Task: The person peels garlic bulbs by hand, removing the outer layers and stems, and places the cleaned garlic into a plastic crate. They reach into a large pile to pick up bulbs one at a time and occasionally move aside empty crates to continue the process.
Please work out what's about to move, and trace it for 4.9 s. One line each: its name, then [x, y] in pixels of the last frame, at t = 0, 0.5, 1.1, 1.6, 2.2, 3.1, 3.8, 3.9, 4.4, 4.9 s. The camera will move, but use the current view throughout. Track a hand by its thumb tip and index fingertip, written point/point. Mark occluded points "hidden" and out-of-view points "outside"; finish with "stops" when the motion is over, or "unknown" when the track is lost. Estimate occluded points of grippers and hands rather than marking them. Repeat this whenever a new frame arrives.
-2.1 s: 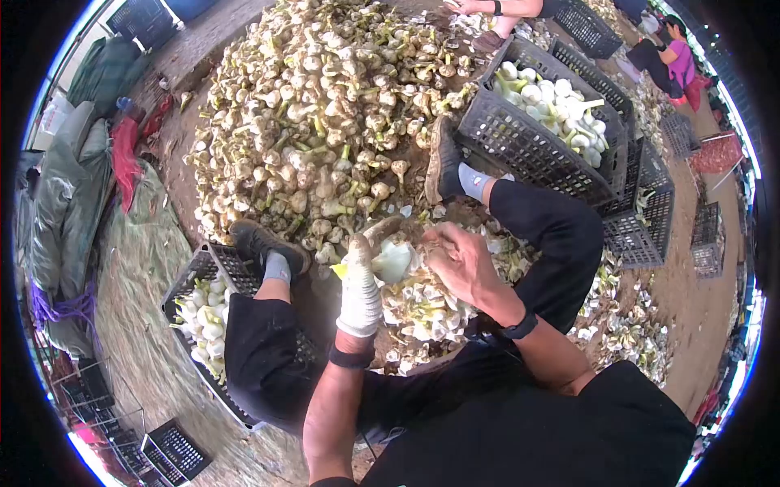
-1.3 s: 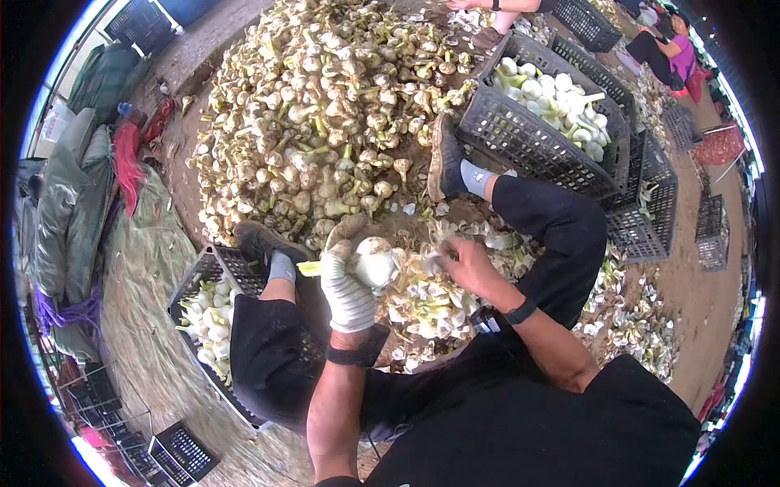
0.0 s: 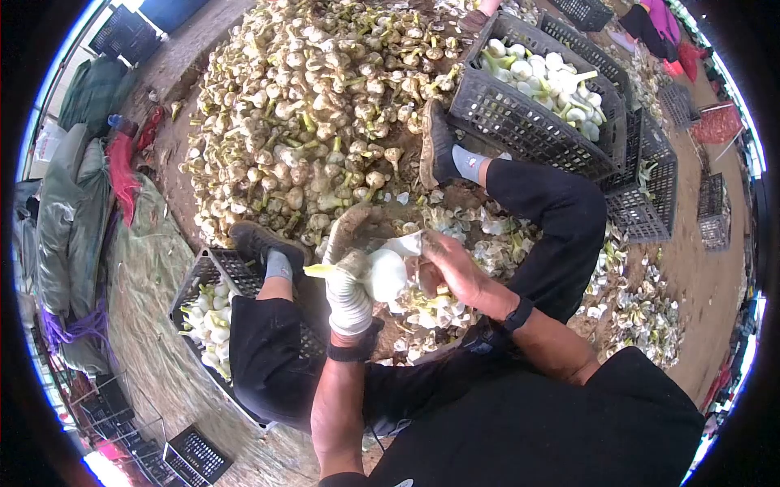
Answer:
garlic bulb with yellow-green stem: [383, 273] [389, 261] [439, 243] hidden hidden hidden hidden hidden hidden hidden
garlic bulb with pale stem: [374, 179] [374, 179] [374, 179] [374, 179] [360, 153] [401, 241] [400, 247] [398, 246] [391, 248] [405, 248]
left hand: [363, 257]/[363, 213] [371, 233]/[378, 227] [439, 258]/[412, 219] [420, 253]/[414, 232] [394, 245]/[395, 227] [423, 254]/[396, 223] [372, 239]/[406, 238] [362, 237]/[408, 242] [381, 236]/[404, 230] [401, 245]/[406, 236]
right hand: [419, 246]/[405, 256] [428, 233]/[418, 227] [455, 218]/[427, 226] [439, 166]/[440, 174] [372, 166]/[372, 161] [421, 233]/[419, 226] [416, 227]/[409, 228] [421, 229]/[413, 232] [419, 227]/[410, 236] [419, 236]/[415, 236]

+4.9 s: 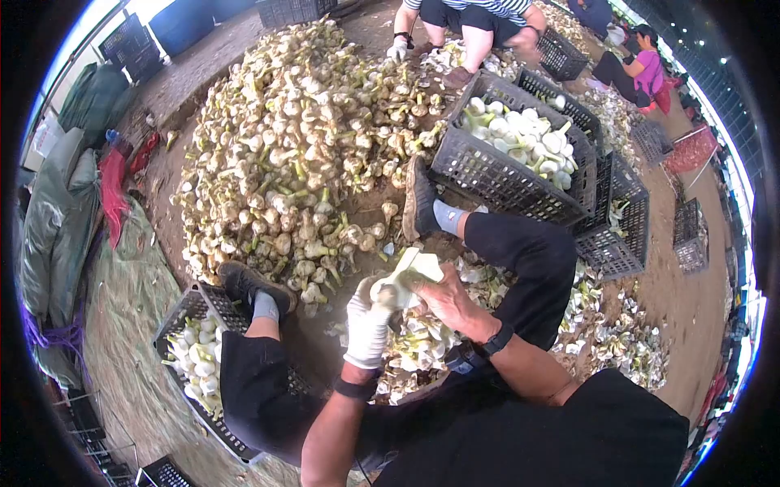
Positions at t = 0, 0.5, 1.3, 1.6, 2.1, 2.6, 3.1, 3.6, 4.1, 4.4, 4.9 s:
garlic bulb with pale stem: [392, 291] [375, 290] [369, 299] [369, 298] [374, 300] [370, 308] [373, 307] [361, 297] [435, 277] hidden hidden
garlic bulb with green stem: hidden hidden [368, 241] [368, 241] [368, 241] [368, 241] [368, 241] [368, 241] [368, 241] [368, 241] [344, 236]
left hand: [390, 288]/[393, 281] [348, 277]/[363, 271] [338, 279]/[365, 265] [365, 284]/[364, 262] [356, 297]/[355, 258] [362, 287]/[358, 264] [362, 290]/[357, 256] [335, 278]/[352, 271] [428, 308]/[406, 280] [422, 300]/[409, 281] [404, 295]/[398, 281]
right hand: [406, 281]/[401, 281] [396, 281]/[388, 278] [394, 291]/[399, 284] [393, 302]/[397, 290] [400, 291]/[393, 287] [386, 317]/[396, 308] [386, 297]/[390, 296] [419, 305]/[409, 293] [451, 254]/[428, 267] [486, 182]/[477, 184] [348, 245]/[347, 221]

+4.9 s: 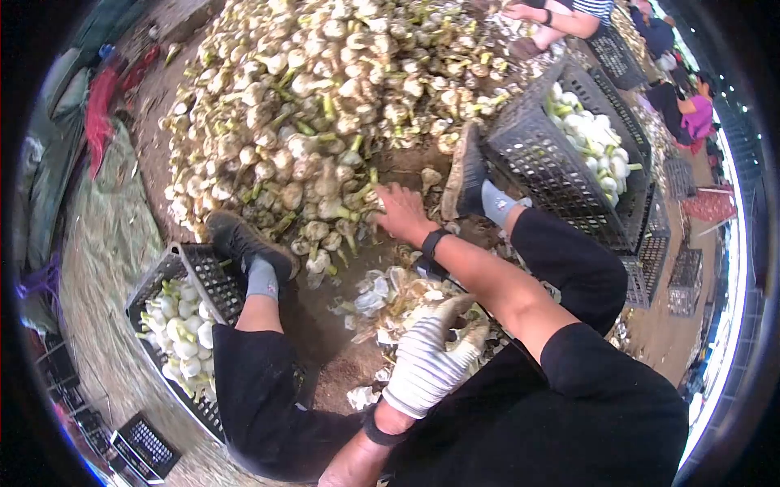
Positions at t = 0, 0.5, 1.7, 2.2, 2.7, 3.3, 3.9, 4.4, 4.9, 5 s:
garlic bulb with green stem: [377, 203] [440, 278] [536, 343] [456, 338] [425, 351] [447, 326] [418, 364] [440, 356] stops
left hand: [478, 332]/[467, 305] [456, 303]/[425, 260] [537, 362]/[528, 316] [430, 330]/[442, 289] [389, 325]/[440, 329] [436, 336]/[421, 291] [379, 344]/[421, 319] [425, 347]/[444, 309] [422, 340]/[442, 309] [422, 336]/[440, 301]
right hand: [379, 215]/[382, 185] [456, 276]/[434, 266] [551, 320]/[537, 307] [484, 332]/[471, 325] [449, 347]/[436, 344] [478, 324]/[466, 332] [457, 304]/[460, 301] [450, 364]/[459, 331] [455, 349]/[470, 345] [462, 348]/[475, 348]

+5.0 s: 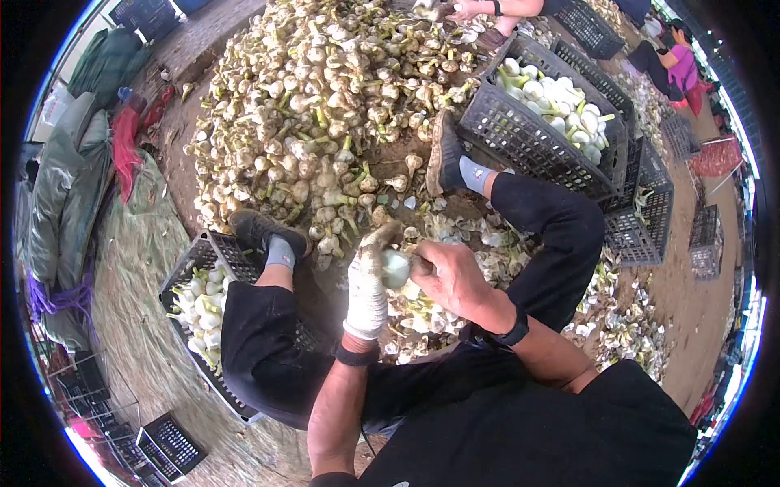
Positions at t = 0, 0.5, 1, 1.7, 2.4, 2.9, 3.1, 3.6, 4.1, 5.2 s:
garlic bulb with green stem: [394, 268] [404, 260] [410, 257] [375, 255] hidden hidden hidden hidden hidden hidden
large garlic bulb with thick stem: [333, 197] [333, 197] [333, 197] [333, 197] [333, 197] [333, 197] [333, 197] [333, 197] [333, 197] [397, 237]
left hand: [370, 242]/[393, 227] [393, 249]/[405, 248] [391, 250]/[393, 232] [343, 249]/[367, 237] [444, 271]/[433, 242] [351, 248]/[364, 236] [355, 242]/[351, 229] [366, 239]/[369, 227] [371, 244]/[367, 227] [417, 256]/[390, 217]
right hand: [418, 267]/[430, 265] [436, 250]/[444, 252] [440, 246]/[443, 247] [437, 274]/[438, 270] [560, 151]/[547, 151] [405, 260]/[405, 241] [371, 239]/[366, 219] [347, 205]/[352, 203] [365, 217]/[375, 216] [431, 235]/[423, 229]

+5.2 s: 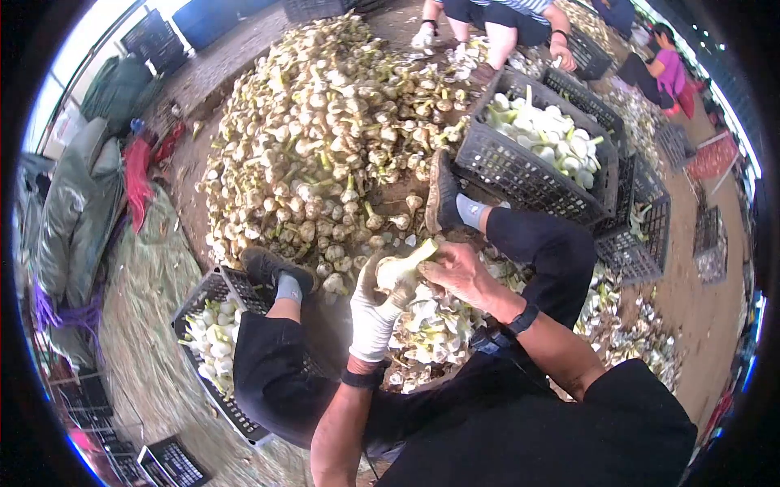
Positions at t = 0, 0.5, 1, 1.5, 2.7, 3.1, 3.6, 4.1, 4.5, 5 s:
large garlic bulb with thick stem: [396, 273] [391, 279] [391, 281] [390, 281] [398, 294] [401, 294] [398, 283] [378, 297] [390, 310] [393, 315]
left hand: [409, 288]/[386, 255] [413, 295]/[376, 263] [410, 291]/[374, 265] [398, 286]/[383, 265] [364, 279]/[384, 264] [380, 286]/[380, 262] [404, 281]/[386, 259] [322, 284]/[362, 260] [383, 308]/[382, 263] [397, 303]/[392, 267]
right hand: [421, 270]/[416, 265] [417, 272]/[409, 272] [411, 268]/[405, 265] [410, 263]/[406, 267] [413, 274]/[404, 272] [427, 279]/[409, 272] [407, 281]/[406, 276] [437, 315]/[441, 283] [404, 311]/[410, 295] [414, 313]/[426, 309]

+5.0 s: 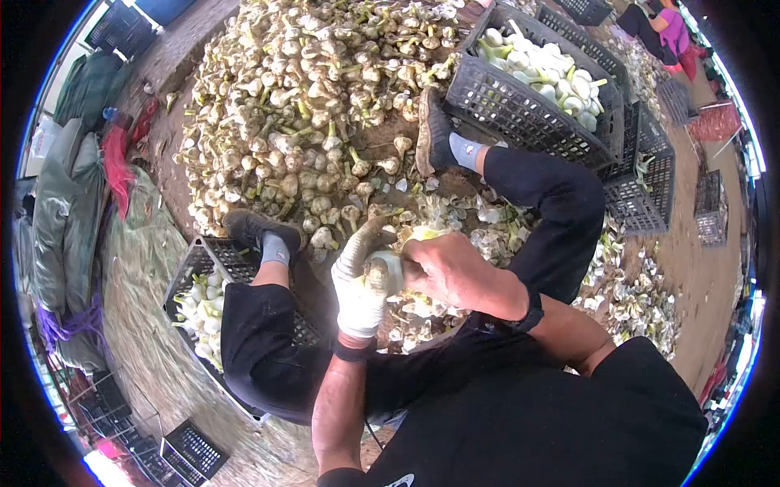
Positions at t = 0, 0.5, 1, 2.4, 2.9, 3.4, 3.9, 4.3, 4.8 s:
large garlic bulb with thick stem: [385, 272] [398, 252] [392, 249] [415, 249] hidden hidden hidden hidden hidden
garlic bulb with short stem: [322, 237] [322, 237] [322, 237] [322, 237] [322, 237] [322, 237] [312, 249] [371, 252] [370, 225]
left hand: [384, 263]/[377, 218] [376, 239]/[389, 228] [376, 248]/[374, 214] [425, 248]/[407, 222] [439, 267]/[428, 237] [434, 268]/[426, 241] [356, 242]/[355, 227] [388, 242]/[391, 230] [337, 231]/[323, 217]
right hand: [406, 271]/[420, 265] [440, 224]/[446, 223] [445, 210]/[427, 218] [432, 241]/[411, 241] [508, 151]/[499, 154] [371, 222]/[380, 217] [326, 245]/[314, 240] [379, 253]/[364, 240] [369, 220]/[379, 215]

